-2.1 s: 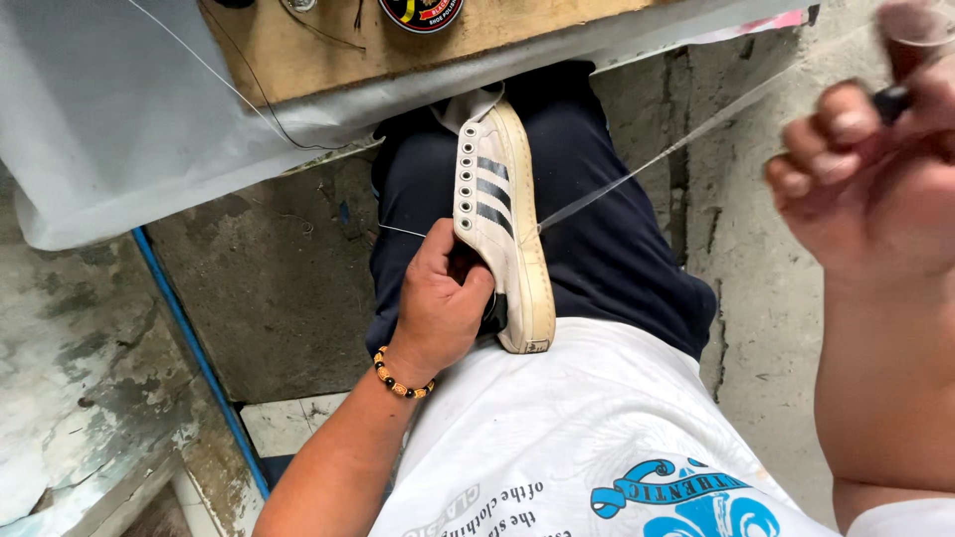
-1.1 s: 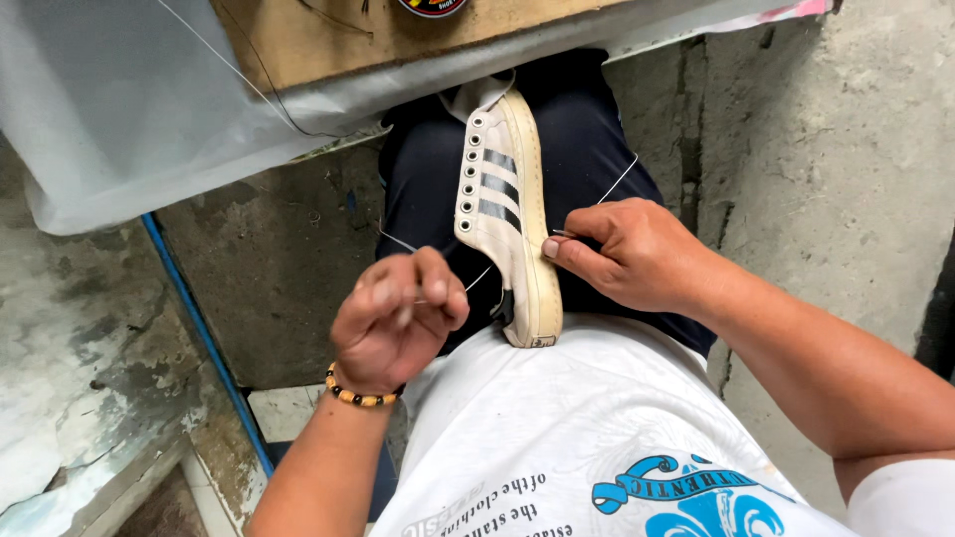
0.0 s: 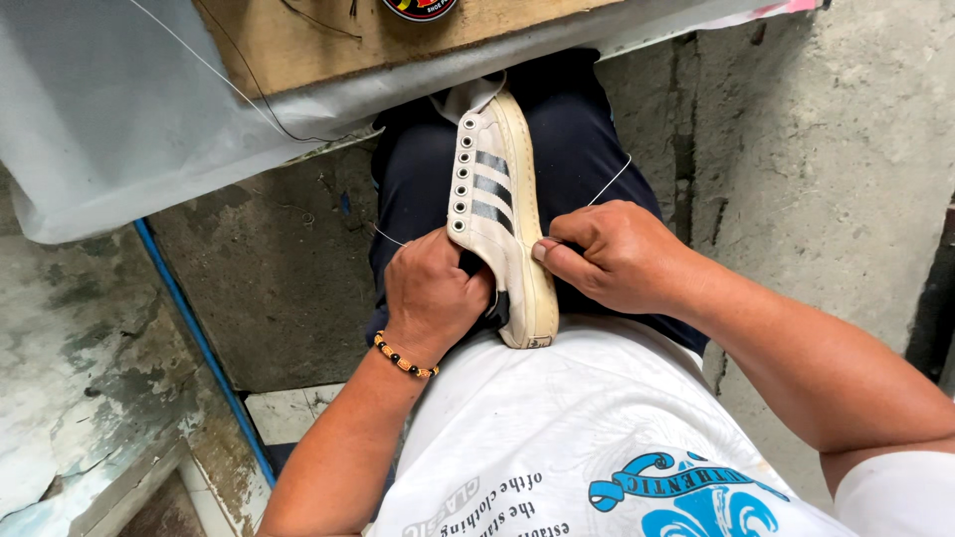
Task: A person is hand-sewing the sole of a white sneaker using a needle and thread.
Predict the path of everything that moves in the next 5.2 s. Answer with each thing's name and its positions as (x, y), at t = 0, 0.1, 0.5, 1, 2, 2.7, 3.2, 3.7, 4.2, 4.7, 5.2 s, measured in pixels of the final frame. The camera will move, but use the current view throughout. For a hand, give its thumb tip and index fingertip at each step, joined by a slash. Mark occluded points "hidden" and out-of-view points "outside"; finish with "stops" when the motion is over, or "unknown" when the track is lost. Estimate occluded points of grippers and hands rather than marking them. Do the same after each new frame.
white sneaker with black stripes: (504, 218) (506, 218) (509, 216) (498, 217) (501, 219) (516, 218) (529, 240) (516, 238) (516, 229) (517, 236) (519, 239)
black-handled stitching awl: (564, 245) (564, 245) (588, 229) (551, 256) (555, 247) (569, 233) (564, 253) (578, 248) (635, 272) (583, 254) (582, 264)
white sewing thread: (607, 183) (608, 183) (614, 187) (578, 189) (612, 166) (612, 164) (612, 194) (604, 193) (586, 215) (591, 208) (597, 212)
left hand: (489, 248)/(466, 265) (489, 247)/(467, 266) (490, 251)/(492, 248) (505, 259)/(507, 254) (509, 263)/(506, 248) (474, 282)/(472, 260) (480, 297)/(493, 289) (501, 288)/(517, 278) (490, 286)/(497, 264) (435, 282)/(435, 261) (505, 284)/(507, 269)
right hand: (540, 243)/(572, 265) (541, 242)/(571, 265) (585, 243)/(566, 230) (562, 256)/(533, 240) (548, 253)/(529, 254) (558, 250)/(549, 240) (570, 257)/(542, 238) (551, 268)/(585, 239) (640, 249)/(613, 257) (574, 261)/(560, 244) (582, 262)/(564, 251)

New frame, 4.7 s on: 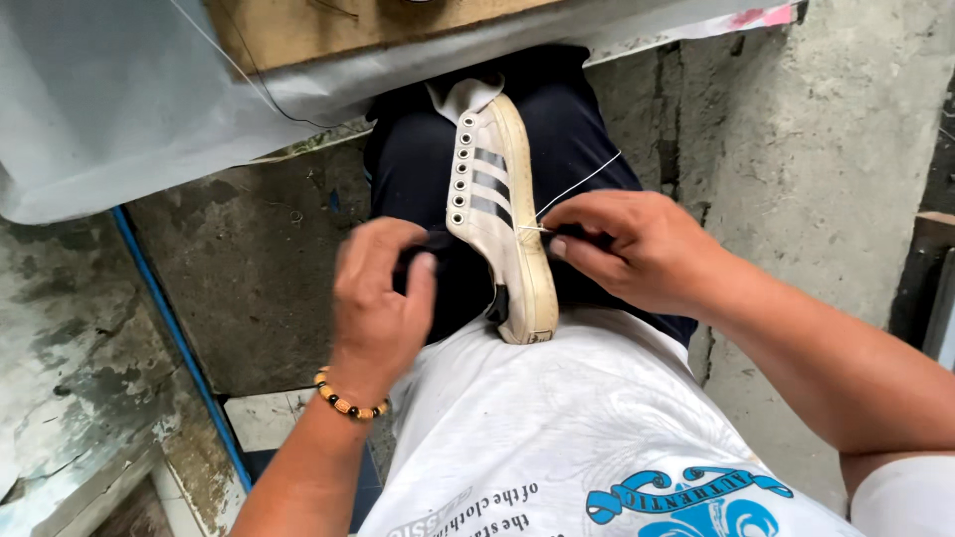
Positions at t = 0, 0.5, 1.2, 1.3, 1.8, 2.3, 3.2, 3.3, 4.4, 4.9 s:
black-handled stitching awl: (567, 233) (566, 241) (563, 243) (563, 243) (562, 244) (566, 245) (573, 245) (572, 262) (556, 257) (552, 251)
white sewing thread: (575, 186) (580, 190) (576, 175) (578, 179) (597, 184) (598, 182) (575, 182) stops
left hand: (421, 261)/(421, 239) (491, 263)/(493, 248) (477, 279)/(472, 291) (457, 282)/(438, 304) (482, 278)/(481, 269) (504, 262)/(460, 261) (476, 263)/(468, 261) (513, 271)/(497, 257) (500, 271)/(501, 264) (505, 271)/(507, 248)
right hand: (558, 239)/(544, 222) (566, 240)/(549, 228) (819, 146)/(792, 107) (649, 206)/(620, 159) (549, 246)/(580, 268) (548, 246)/(579, 266) (586, 250)/(551, 230) (569, 264)/(536, 239) (561, 257)/(527, 243) (559, 251)/(521, 244)

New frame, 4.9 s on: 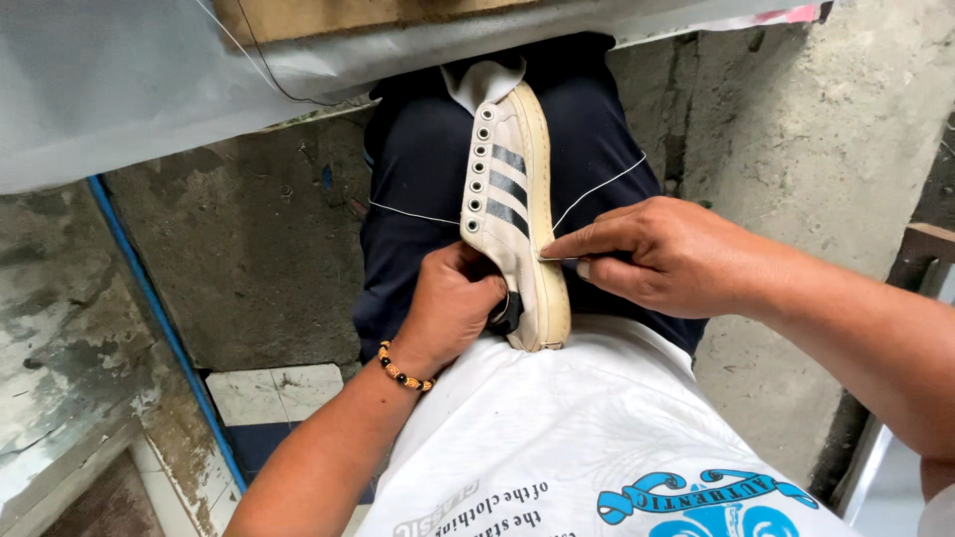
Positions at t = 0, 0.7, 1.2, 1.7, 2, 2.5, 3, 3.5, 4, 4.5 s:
white sewing thread: (595, 188) (598, 191) (614, 182) (610, 185) (419, 217) (646, 186) (625, 182) (614, 189) (602, 193) (610, 198)
left hand: (517, 274)/(521, 249) (519, 276)/(520, 248) (518, 280)/(521, 251) (523, 276)/(520, 247) (510, 273)/(516, 258) (490, 322)/(510, 319) (510, 283)/(543, 254) (510, 273)/(496, 276) (384, 241)/(357, 269) (490, 280)/(498, 267)
right hand: (582, 262)/(540, 251) (580, 259)/(544, 255) (561, 269)/(545, 268) (563, 275)/(553, 266) (561, 256)/(542, 253) (578, 251)/(571, 240) (557, 261)/(570, 246) (575, 265)/(585, 263) (579, 264)/(566, 255) (586, 260)/(568, 247)

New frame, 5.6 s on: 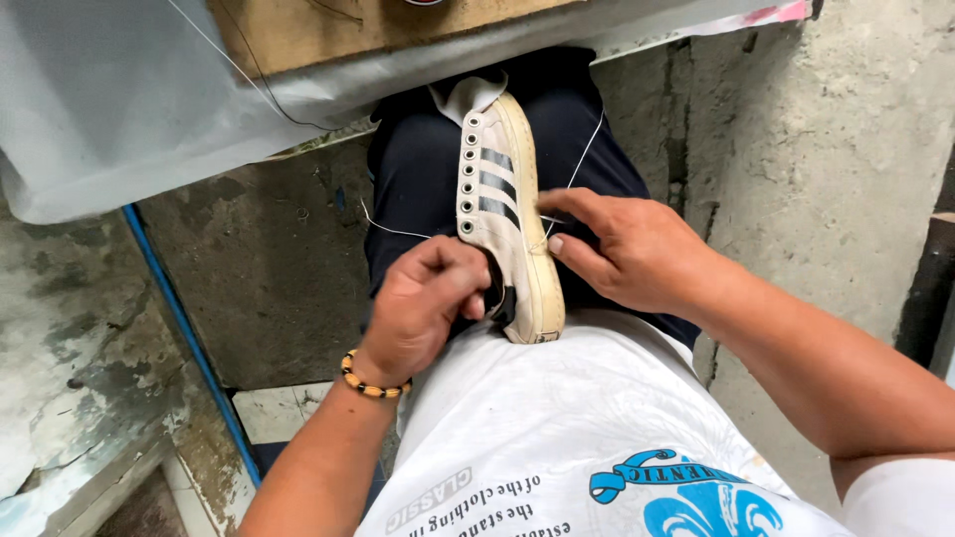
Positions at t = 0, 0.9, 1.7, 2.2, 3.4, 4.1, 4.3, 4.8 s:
black-handled stitching awl: (567, 225) (566, 257) (566, 266) (566, 265) hidden (565, 245) stops
white sewing thread: (580, 161) (604, 190) (583, 189) (583, 191) (593, 188) (605, 175) stops
left hand: (473, 279)/(468, 289) (504, 263)/(452, 263) (512, 266)/(521, 252) (515, 272)/(518, 276) (508, 280)/(522, 276) (476, 279)/(464, 262) (454, 309)/(458, 312) (507, 279)/(521, 262)
right hand: (553, 240)/(547, 219) (548, 256)/(572, 274) (577, 271)/(544, 251) (573, 267)/(541, 259) (561, 275)/(559, 269) (565, 257)/(558, 248) (562, 261)/(564, 251) (552, 264)/(564, 247)

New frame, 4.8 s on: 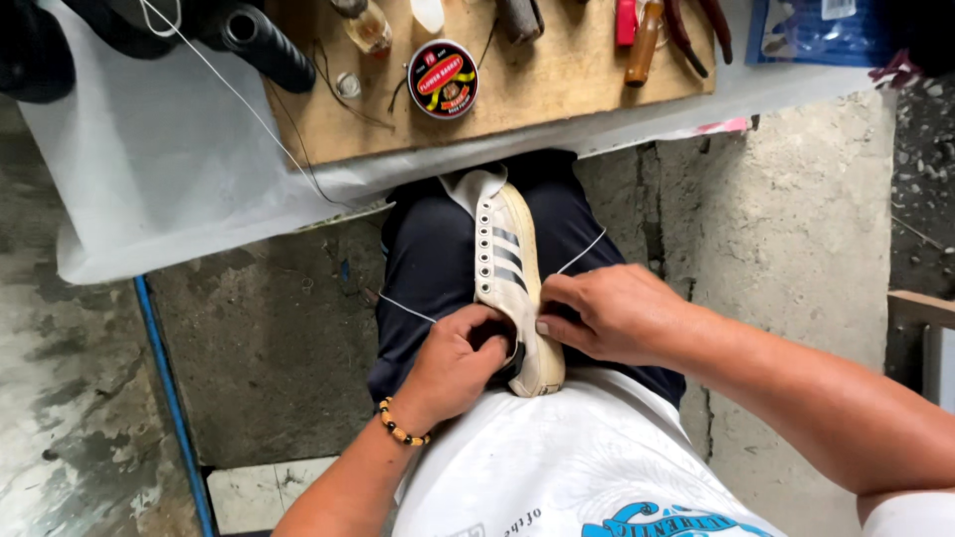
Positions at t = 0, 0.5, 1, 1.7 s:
white sewing thread: (582, 252) (570, 265) stops
left hand: (505, 339)/(517, 325) (500, 335)/(492, 347) (428, 325)/(426, 309) (502, 334)/(509, 329)
right hand: (545, 325)/(554, 311) (580, 329)/(572, 331) (557, 322)/(546, 306) (567, 326)/(553, 316)

